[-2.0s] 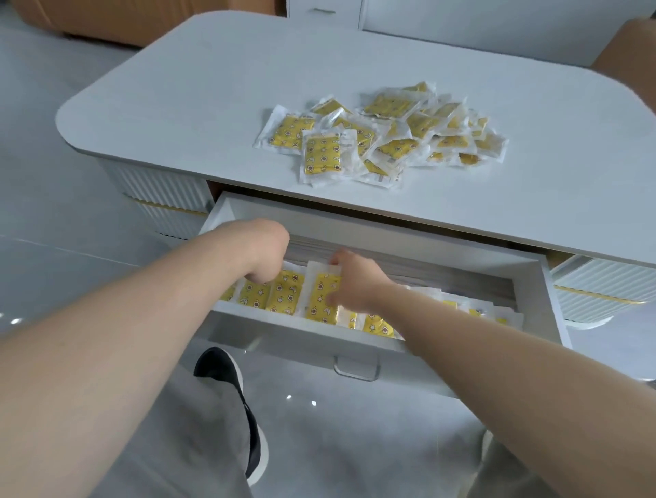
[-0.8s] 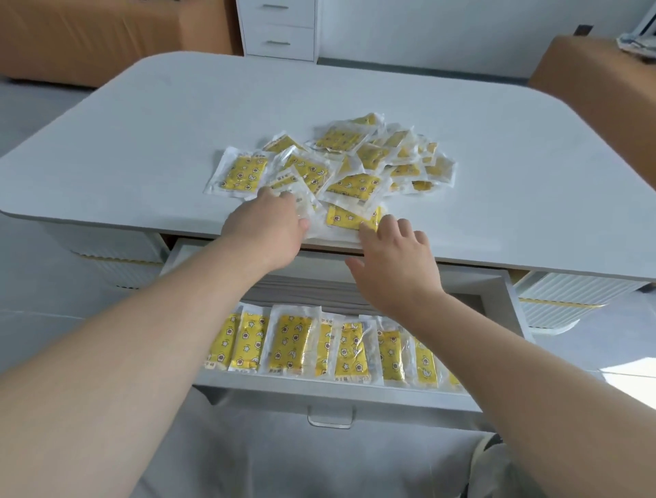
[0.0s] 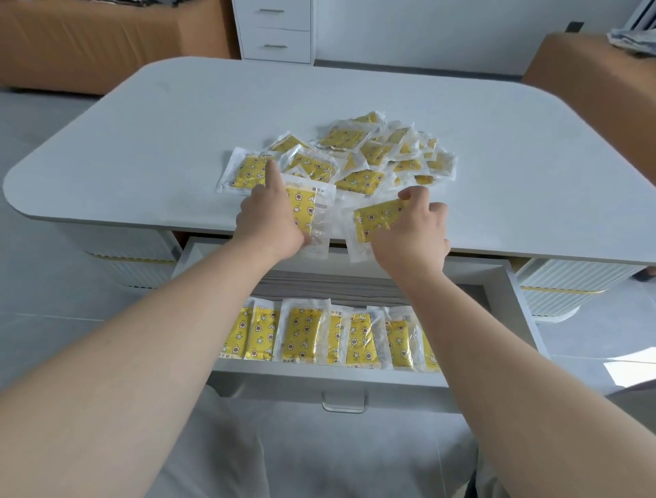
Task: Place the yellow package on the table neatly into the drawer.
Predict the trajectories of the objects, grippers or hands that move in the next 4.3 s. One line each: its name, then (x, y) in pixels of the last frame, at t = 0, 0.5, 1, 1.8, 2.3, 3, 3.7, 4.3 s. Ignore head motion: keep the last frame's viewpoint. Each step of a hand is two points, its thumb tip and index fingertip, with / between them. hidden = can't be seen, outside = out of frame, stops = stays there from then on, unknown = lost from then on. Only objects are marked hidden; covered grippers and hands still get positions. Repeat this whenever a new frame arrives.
yellow packet in clear wrapper: (301, 211) (299, 245) (274, 318) (281, 329) stops
yellow packet in clear wrapper: (377, 220) (343, 269) (346, 299) (317, 300) (246, 321) stops
yellow packet in clear wrapper: (301, 193) (301, 193) (301, 193) (301, 193) (301, 193) (301, 193) (301, 193) (321, 225)
yellow packet in clear wrapper: (361, 182) (361, 182) (361, 182) (361, 182) (361, 182) (361, 182) (361, 182) (370, 229)
left hand: (310, 241)/(271, 161) (287, 255)/(285, 242) (258, 330)/(249, 324) (315, 312)/(306, 292) (249, 321)/(223, 320) (282, 275)/(273, 272) (327, 247)/(309, 221) (319, 227)/(304, 230)
right hand: (387, 233)/(401, 196) (358, 263)/(357, 250) (359, 290)/(357, 284) (342, 284)/(331, 282) (345, 286)/(341, 278) (349, 269)/(343, 271) (380, 222)/(374, 210) (382, 212)/(406, 224)

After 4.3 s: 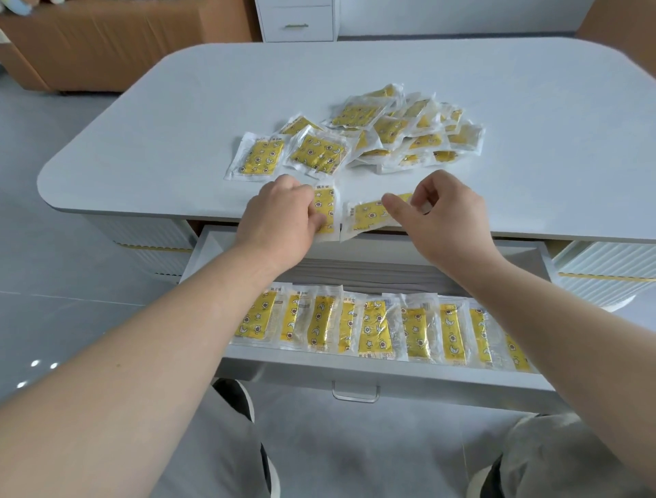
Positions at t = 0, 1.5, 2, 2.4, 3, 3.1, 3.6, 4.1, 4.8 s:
yellow packet in clear wrapper: (321, 209) (221, 314) (218, 320) (216, 314) hidden hidden hidden hidden hidden
yellow packet in clear wrapper: (377, 213) (353, 277) (343, 278) (307, 283) (207, 310) (209, 312) (204, 318) stops
yellow packet in clear wrapper: (261, 157) (261, 157) (261, 157) (261, 157) (261, 157) (261, 157) (261, 157) (261, 157) (310, 183)
yellow packet in clear wrapper: (320, 153) (320, 153) (320, 153) (320, 153) (320, 153) (320, 153) (320, 153) (320, 153) (361, 210)
left hand: (324, 212)/(309, 216) (226, 302)/(227, 285) (244, 316)/(237, 274) (306, 291)/(311, 264) (200, 307)/(203, 277) (197, 303)/(201, 281) (248, 276)/(240, 278) (330, 185)/(308, 162) (355, 250)/(350, 223)
right hand: (388, 193)/(417, 207) (371, 252)/(350, 254) (360, 252)/(342, 254) (337, 260)/(313, 256) (335, 274)/(320, 251) (334, 274)/(321, 250) (339, 268)/(327, 252) (372, 252)/(359, 243) (365, 225)/(363, 270)

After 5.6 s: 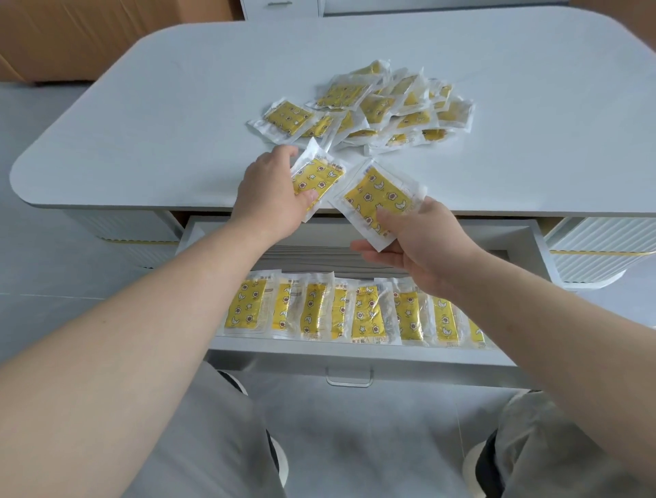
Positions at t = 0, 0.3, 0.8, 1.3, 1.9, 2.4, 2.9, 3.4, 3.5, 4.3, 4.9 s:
yellow packet in clear wrapper: (317, 179) (299, 182) (259, 247) (226, 296) (227, 304) (218, 310) stops
yellow packet in clear wrapper: (377, 200) (362, 200) (330, 225) (319, 251) (316, 251) (289, 266) (261, 303) stops
yellow packet in clear wrapper: (288, 117) (288, 117) (288, 117) (288, 117) (288, 117) (288, 117) (288, 117) (288, 117) (288, 117) (280, 121) (275, 156)
yellow packet in clear wrapper: (376, 107) (376, 107) (376, 107) (376, 107) (376, 107) (376, 107) (376, 107) (376, 107) (376, 107) (382, 120) (379, 164)
yellow packet in clear wrapper: (341, 96) (341, 96) (341, 96) (341, 96) (341, 96) (341, 96) (341, 96) (341, 96) (341, 96) (352, 95) (357, 136)
heap of yellow packets: (412, 111) (412, 111) (412, 111) (412, 111) (412, 111) (412, 111) (412, 111) (412, 111) (412, 111) (407, 117) (416, 155)
left hand: (315, 192)/(293, 150) (314, 198)/(277, 144) (257, 245)/(258, 236) (211, 302)/(211, 295) (229, 296)/(194, 287) (283, 278)/(271, 268) (262, 306)/(227, 304) (326, 208)/(299, 212) (330, 179)/(306, 189) (385, 92)/(352, 82) (386, 134)/(356, 122)
right hand: (375, 212)/(379, 203) (366, 226)/(370, 211) (352, 211)/(347, 224) (335, 233)/(335, 244) (342, 236)/(329, 248) (328, 248)/(321, 255) (334, 250)/(326, 254) (367, 208)/(358, 212) (380, 198)/(370, 200) (396, 88)/(423, 93) (397, 129)/(433, 122)

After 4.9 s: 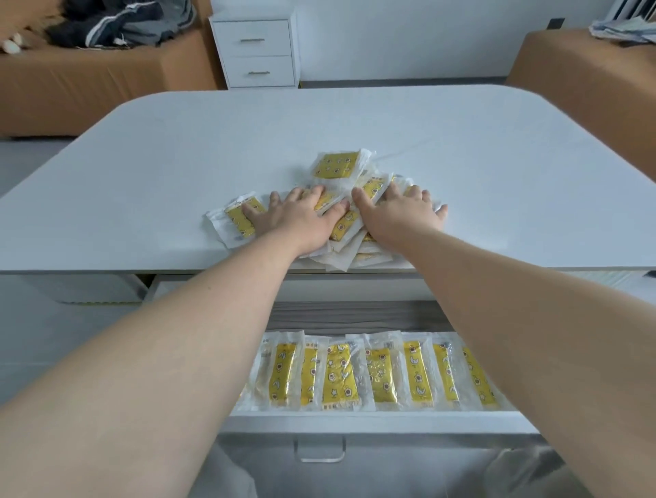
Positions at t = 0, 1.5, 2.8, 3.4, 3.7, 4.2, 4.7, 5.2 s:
yellow packet in clear wrapper: (244, 217) (246, 217) (270, 201) (297, 304) (268, 349) (259, 366) (255, 373) (252, 371)
yellow packet in clear wrapper: (345, 223) (340, 220) (380, 215) (375, 304) (343, 321) (342, 348) (333, 366) (301, 373)
yellow packet in clear wrapper: (320, 200) (285, 209) stops
heap of yellow packets: (376, 218) (355, 222) stops
left hand: (348, 198)/(322, 185) (263, 220)/(224, 222) (267, 202)/(258, 190) (288, 302)/(294, 278) (265, 340)/(268, 329) (259, 353)/(241, 341) (265, 344)/(244, 322) (251, 325)/(230, 313)
right hand: (358, 192)/(393, 185) (328, 229)/(360, 212) (429, 189)/(400, 182) (400, 254)/(353, 273) (350, 305)/(332, 307) (353, 332)/(330, 315) (332, 357)/(317, 330) (297, 362)/(288, 317)

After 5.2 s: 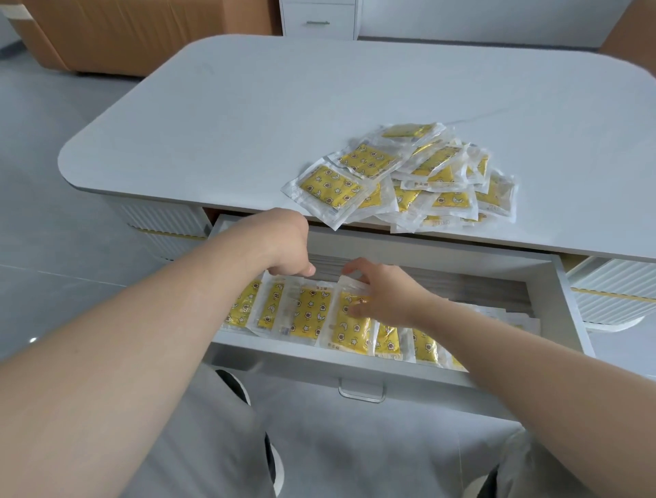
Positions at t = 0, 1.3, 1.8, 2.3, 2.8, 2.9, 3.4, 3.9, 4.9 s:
yellow packet in clear wrapper: (329, 187) (345, 189) (338, 200) (349, 211) (362, 161) (358, 166) (367, 170) (364, 151) (377, 190)
yellow packet in clear wrapper: (371, 196) (371, 196) (376, 190) (397, 192) (395, 193) (400, 201) (405, 266) (400, 323) (394, 325)
left hand: (314, 269)/(293, 256) (330, 207)/(334, 181) (310, 218)/(329, 194) (320, 218)/(338, 198) (325, 167)/(332, 161) (320, 172)/(334, 163) (336, 168)/(348, 163) (402, 175)/(365, 143) (344, 191)/(362, 169)
right hand: (348, 311)/(342, 269) (378, 245)/(382, 244) (375, 224)/(372, 215) (400, 182)/(407, 201) (430, 187)/(451, 139) (427, 185)/(438, 137) (411, 219)/(404, 218) (401, 290)/(388, 286) (382, 308)/(390, 287)

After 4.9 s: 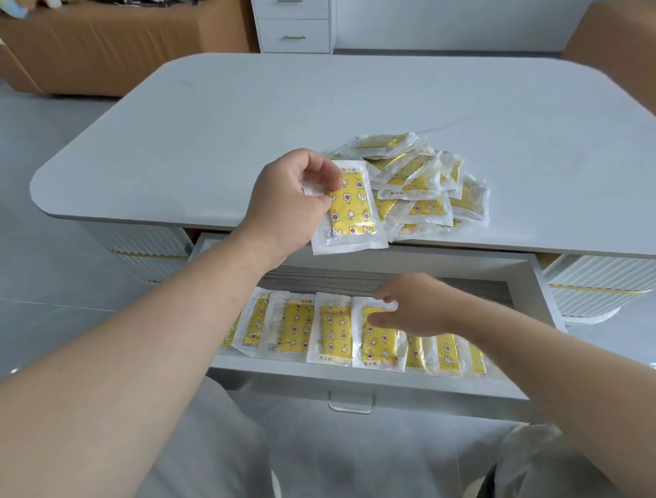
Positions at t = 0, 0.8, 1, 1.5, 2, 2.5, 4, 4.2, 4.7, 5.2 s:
yellow packet in clear wrapper: (350, 204) (435, 300) (430, 326) (420, 339) (426, 336) stops
yellow packet in clear wrapper: (340, 170) (340, 170) (340, 170) (340, 170) (340, 170) (340, 170) (334, 200) (332, 200) (334, 187) (326, 170)
yellow packet in clear wrapper: (409, 169) (409, 169) (409, 169) (409, 169) (409, 169) (409, 169) (412, 172) (417, 181) (408, 197) (393, 188)
left hand: (320, 205)/(335, 184) (360, 224)/(386, 219) (361, 226)/(389, 224) (354, 228)/(384, 228) (354, 220)/(382, 220) (362, 214)/(361, 194) (351, 211)/(319, 202) (349, 212)/(310, 192) (332, 206)/(319, 157) (315, 156)/(313, 160)
right hand: (366, 317)/(374, 296) (431, 300)/(437, 299) (427, 323)/(442, 328) (416, 332)/(452, 337) (405, 275)/(425, 282) (449, 199)/(470, 215) (431, 173)/(428, 175) (429, 186)/(446, 188) (429, 210)/(441, 186) (410, 208)/(413, 180)

